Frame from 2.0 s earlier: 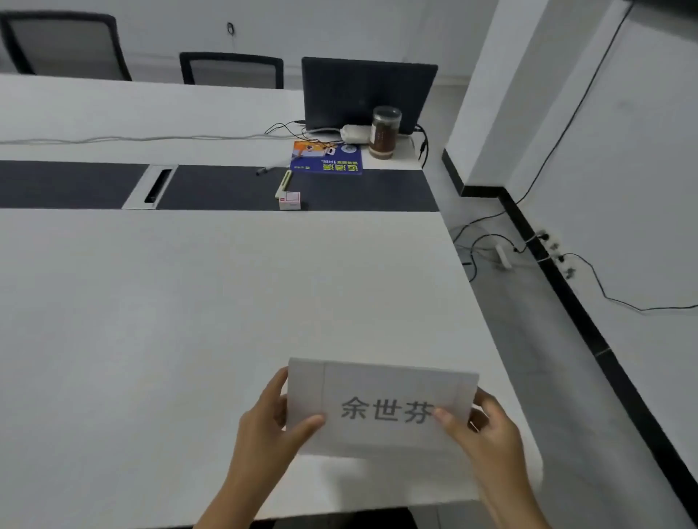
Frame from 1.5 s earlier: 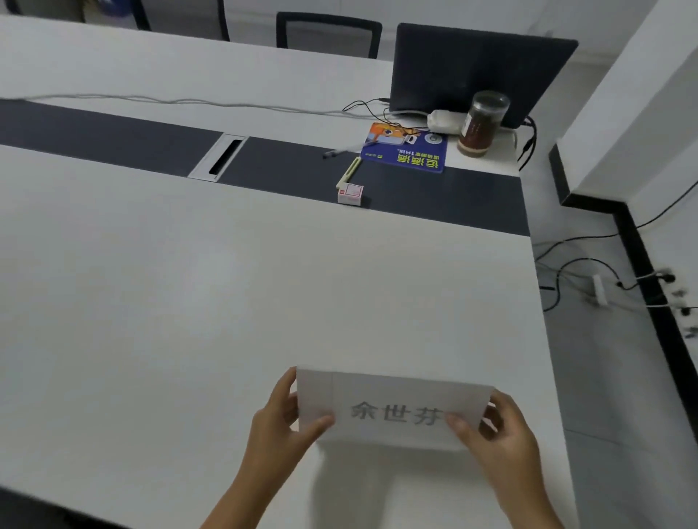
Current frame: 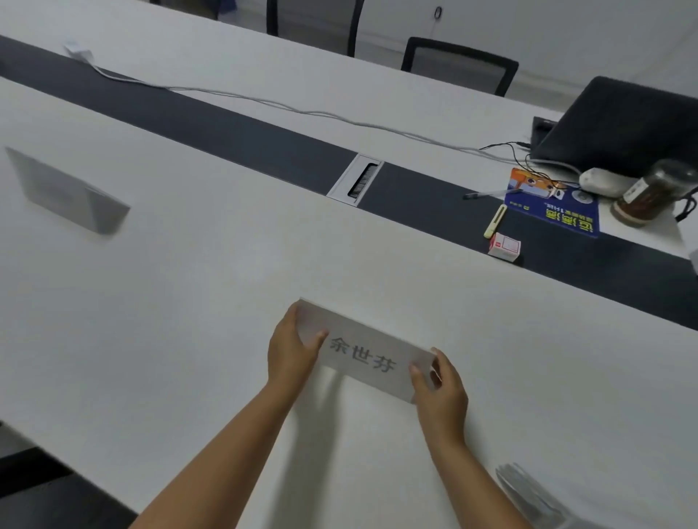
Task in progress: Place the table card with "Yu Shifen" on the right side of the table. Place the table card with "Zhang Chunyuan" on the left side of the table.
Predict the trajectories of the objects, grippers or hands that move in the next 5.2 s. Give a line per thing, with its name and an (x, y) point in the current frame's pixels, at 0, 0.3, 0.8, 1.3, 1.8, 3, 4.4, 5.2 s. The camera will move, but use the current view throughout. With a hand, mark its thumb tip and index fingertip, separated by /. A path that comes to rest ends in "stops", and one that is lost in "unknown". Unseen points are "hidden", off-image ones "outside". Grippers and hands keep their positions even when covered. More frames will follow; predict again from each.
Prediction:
white name card 余世芬 (Yu Shifen): (365, 352) (365, 329) (365, 319) (368, 316) (366, 313) (357, 304) stops
white name card 张春源 (Zhang Chunyuan): (551, 505) (551, 505) (551, 505) (551, 505) (551, 505) outside outside outside
left hand: (325, 328)/(303, 301) (330, 304)/(315, 280) (322, 312)/(308, 286) (328, 311)/(314, 283) (329, 315)/(289, 281) outside/(528, 491) outside/(664, 521) outside
right hand: (411, 365)/(429, 347) (408, 344)/(426, 332) (410, 325)/(425, 313) (412, 325)/(430, 313) (419, 327)/(447, 309) outside outside outside/(692, 210)

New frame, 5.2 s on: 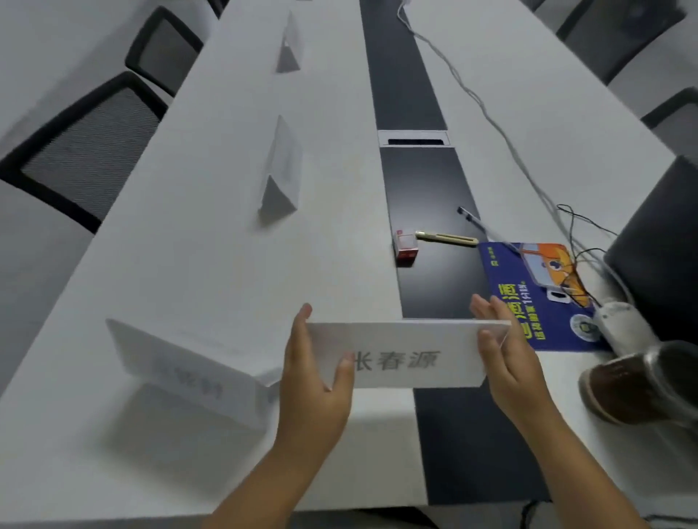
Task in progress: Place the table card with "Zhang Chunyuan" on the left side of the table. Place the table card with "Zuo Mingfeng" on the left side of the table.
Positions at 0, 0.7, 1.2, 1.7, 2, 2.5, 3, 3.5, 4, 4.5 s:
white name card 张春源 (Zhang Chunyuan): (401, 354) (399, 339) (395, 311) (399, 310) (405, 310) stops
white name card 左铉封 (Zuo Mingfeng): (191, 373) (191, 373) (191, 373) (191, 373) (191, 373) (191, 373) (191, 373) (192, 375) (233, 399) outside
left hand: (345, 346)/(313, 296) (353, 343)/(333, 313) (337, 288)/(330, 274) (342, 287)/(335, 274) (346, 286)/(340, 272) (349, 289)/(343, 275) (342, 292)/(325, 263) (143, 326)/(128, 301) (188, 367)/(189, 323) outside
right hand: (481, 331)/(476, 285) (449, 319)/(457, 290) (451, 291)/(457, 273) (454, 293)/(461, 274) (461, 297)/(467, 279) (462, 296)/(469, 280) (469, 298)/(483, 273) (229, 410)/(279, 353) (269, 416)/(321, 387) outside

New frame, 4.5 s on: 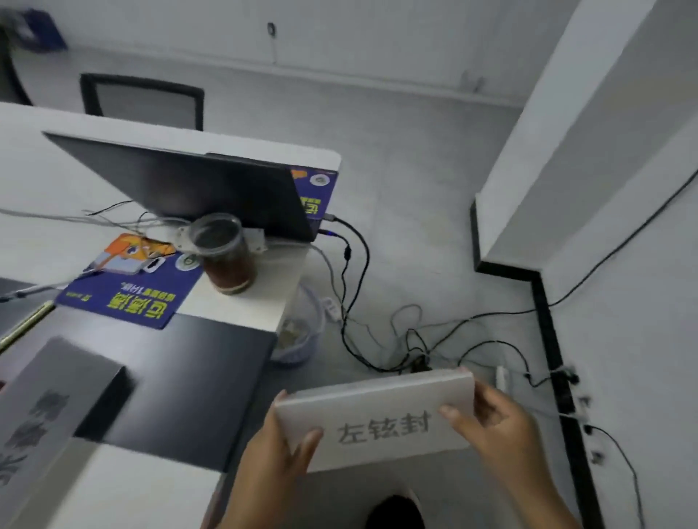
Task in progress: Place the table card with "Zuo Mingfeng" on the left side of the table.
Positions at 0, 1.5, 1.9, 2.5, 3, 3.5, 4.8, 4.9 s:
white name card 左铉封 (Zuo Mingfeng): (378, 422) (449, 113) (378, 90) (277, 59) (190, 50) (64, 13) outside outside
left hand: (310, 428)/(278, 384) (430, 111)/(429, 100) (362, 88)/(360, 79) (269, 62)/(263, 50) (185, 54)/(174, 49) (63, 22)/(47, 2) outside outside
right hand: (434, 413)/(444, 370) (472, 104)/(471, 99) (392, 80)/(390, 77) (287, 51)/(282, 49) (193, 39)/(186, 37) (61, 6)/outside outside outside

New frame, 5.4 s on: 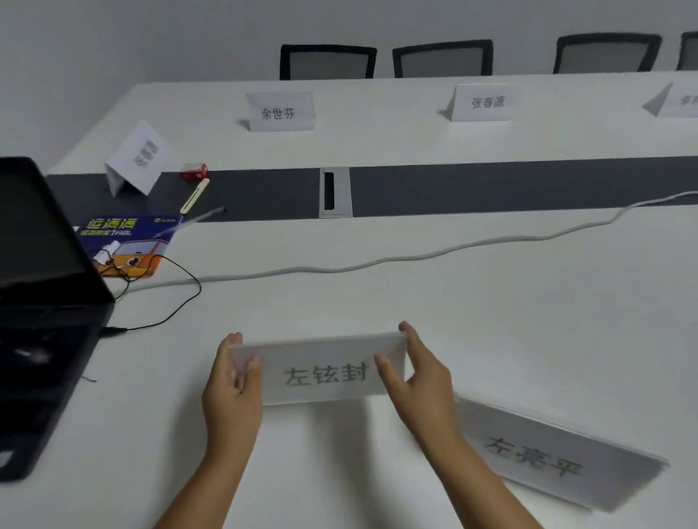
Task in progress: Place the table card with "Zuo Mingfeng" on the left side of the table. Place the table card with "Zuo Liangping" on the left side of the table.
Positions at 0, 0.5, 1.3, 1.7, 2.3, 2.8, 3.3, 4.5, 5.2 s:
white name card 左铉封 (Zuo Mingfeng): (322, 371) (315, 359) (328, 341) (327, 341) (316, 352) (301, 343) stops
white name card 左亮平 (Zuo Liangping): (551, 455) (551, 455) (551, 455) (551, 455) (551, 455) (551, 455) (523, 453) (622, 319) (641, 342)
left hand: (255, 353)/(243, 325) (236, 344)/(233, 315) (253, 325)/(252, 303) (253, 328)/(252, 305) (239, 339)/(238, 315) (236, 344)/(208, 313) (461, 450)/(452, 391) (559, 288)/(538, 263) (603, 319)/(588, 308)
right hand: (373, 350)/(396, 313) (340, 345)/(361, 318) (355, 322)/(369, 301) (354, 321)/(367, 301) (344, 335)/(360, 314) (362, 342)/(385, 310) (598, 450)/(662, 435) outside outside

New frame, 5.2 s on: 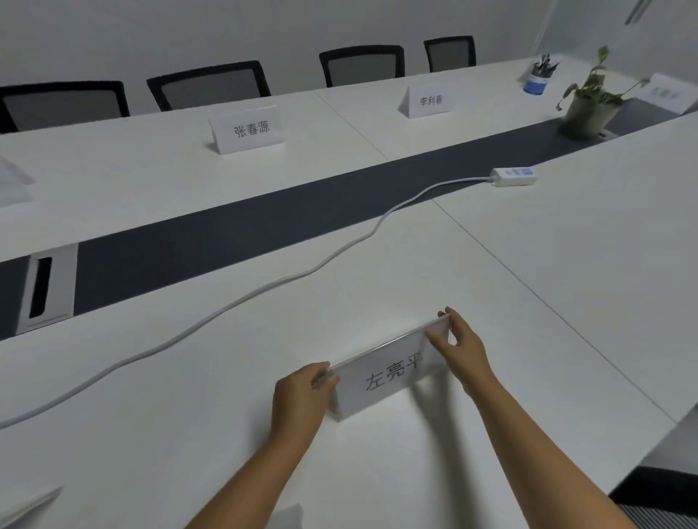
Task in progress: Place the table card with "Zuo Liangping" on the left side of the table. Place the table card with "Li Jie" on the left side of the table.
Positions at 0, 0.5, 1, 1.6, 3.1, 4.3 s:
white name card 左亮平 (Zuo Liangping): (389, 369) (394, 356) (393, 354) (391, 344) stops
white name card 李杰 (Li Jie): (284, 519) (284, 519) (284, 519) (284, 519) (531, 458) outside
left hand: (334, 372)/(325, 360) (339, 356)/(331, 341) (340, 355)/(333, 341) (311, 360)/(292, 334) outside outside
right hand: (426, 329)/(441, 305) (432, 321)/(439, 301) (430, 318)/(437, 299) (439, 326)/(453, 309) outside outside

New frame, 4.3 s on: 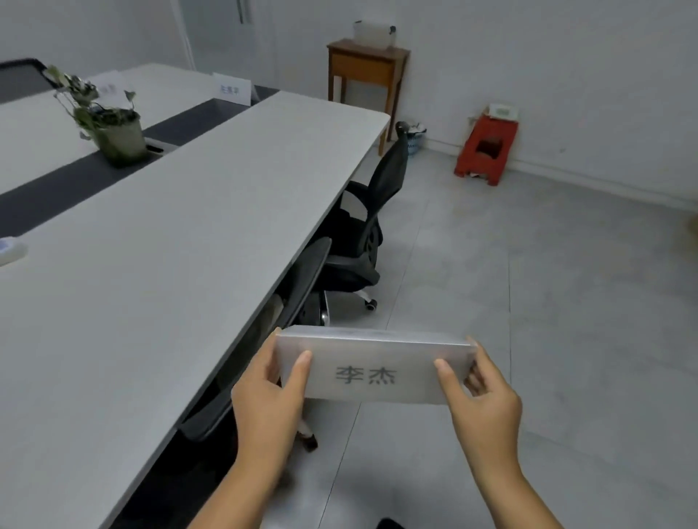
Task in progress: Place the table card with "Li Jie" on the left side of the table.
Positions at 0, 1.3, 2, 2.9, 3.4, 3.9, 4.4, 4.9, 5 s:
white name card 李杰 (Li Jie): (371, 370) outside outside (124, 273) (123, 269) (118, 264) (115, 263) (107, 257) (107, 257)
left hand: (307, 348)/(303, 323) outside outside (60, 297)/(49, 292) (60, 293)/(54, 290) (51, 287)/(44, 283) (48, 285)/(42, 282) (24, 292)/outside outside
right hand: (432, 360)/(453, 328) outside (33, 259)/(28, 240) (141, 242)/(146, 227) (140, 235)/(140, 226) (136, 232)/(138, 224) (134, 232)/(140, 222) (125, 229)/(136, 211) (71, 264)/(77, 250)

